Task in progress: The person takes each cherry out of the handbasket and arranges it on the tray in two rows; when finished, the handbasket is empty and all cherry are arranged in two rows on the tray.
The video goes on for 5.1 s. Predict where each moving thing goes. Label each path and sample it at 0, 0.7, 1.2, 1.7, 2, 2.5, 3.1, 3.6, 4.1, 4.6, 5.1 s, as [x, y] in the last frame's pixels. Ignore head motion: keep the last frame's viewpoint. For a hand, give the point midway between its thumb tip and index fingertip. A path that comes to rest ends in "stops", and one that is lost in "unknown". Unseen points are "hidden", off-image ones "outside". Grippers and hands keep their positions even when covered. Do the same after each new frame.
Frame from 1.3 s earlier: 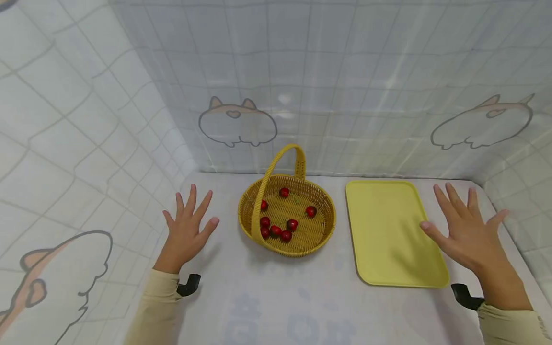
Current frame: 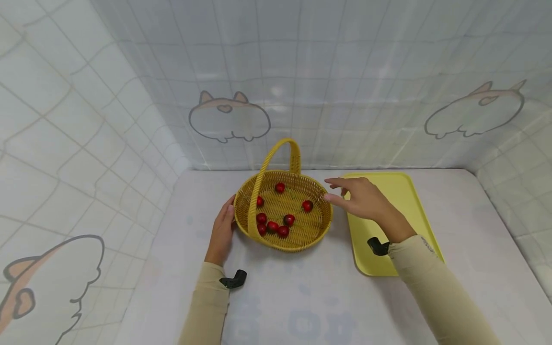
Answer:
red cherry: [289, 219] [289, 219] [289, 219] [289, 219] [288, 219] [287, 219] [286, 218] [286, 218] [287, 216] [289, 208] [293, 203]
right hand: [318, 191] [287, 196] [275, 203] [276, 208] [277, 210] [276, 213] [278, 216] [278, 216] [280, 216] [280, 209] [285, 204]

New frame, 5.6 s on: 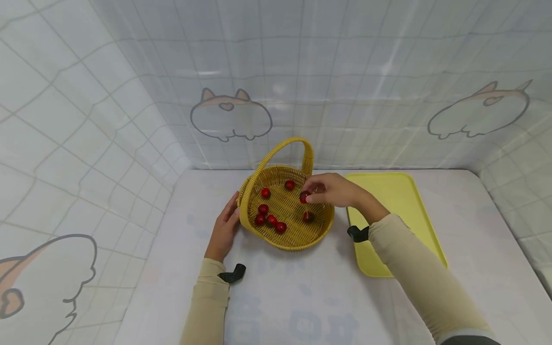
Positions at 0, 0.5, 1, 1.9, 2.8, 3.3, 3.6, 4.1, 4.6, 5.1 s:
red cherry: [304, 197] [319, 195] [340, 189] [359, 181] stops
right hand: [297, 198] [312, 196] [334, 190] [355, 180] [351, 177] stops

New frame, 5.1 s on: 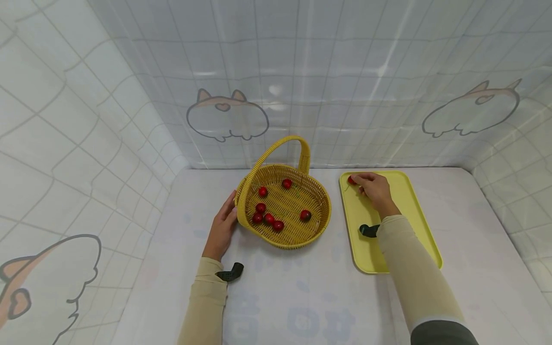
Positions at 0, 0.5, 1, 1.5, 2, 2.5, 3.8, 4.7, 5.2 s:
right hand: [347, 177] [350, 175] [352, 175] [346, 172] [329, 175] [309, 184] [287, 201] [287, 214] [290, 218]

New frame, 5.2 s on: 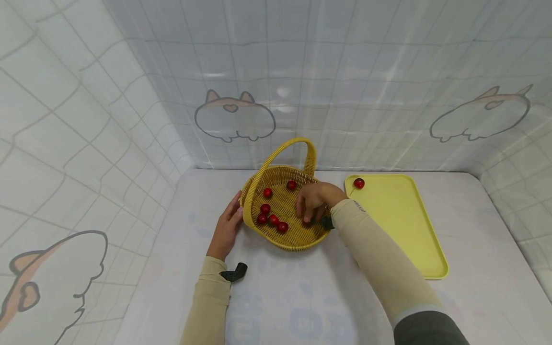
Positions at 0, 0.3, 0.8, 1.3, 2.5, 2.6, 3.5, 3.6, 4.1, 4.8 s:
red cherry: [307, 222] [307, 223] [306, 223] [302, 211] [336, 192] [340, 192] [373, 183] [373, 183] [374, 183] [379, 184]
right hand: [294, 220] [296, 221] [297, 221] [294, 212] [329, 193] [334, 192] [368, 181] [368, 182] [369, 182] [374, 182]

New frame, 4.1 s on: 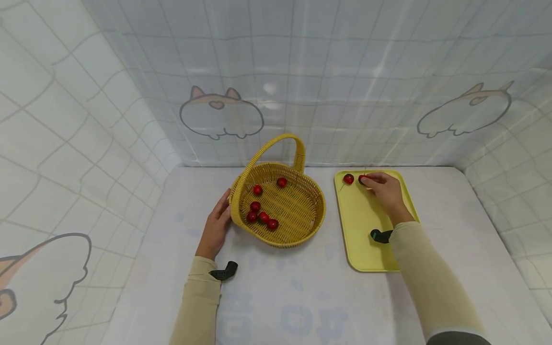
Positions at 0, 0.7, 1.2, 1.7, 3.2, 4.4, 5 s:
right hand: [358, 178] [363, 178] [364, 178] [363, 176] [367, 173] [325, 169] [285, 173]

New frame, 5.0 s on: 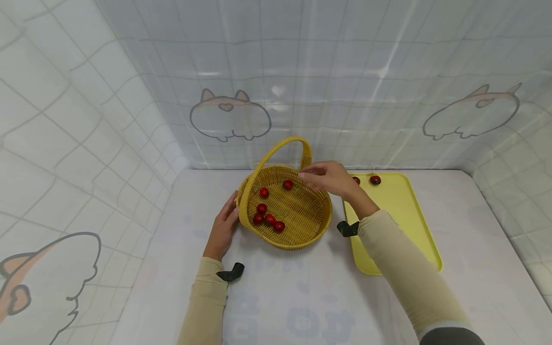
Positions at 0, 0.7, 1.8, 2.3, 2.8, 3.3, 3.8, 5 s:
red cherry: [288, 184] [288, 184] [277, 196] [277, 199] [281, 202] [280, 198] [285, 191] [322, 178]
right hand: [292, 174] [272, 180] [270, 196] [270, 200] [274, 203] [272, 200] [277, 194] [312, 180]

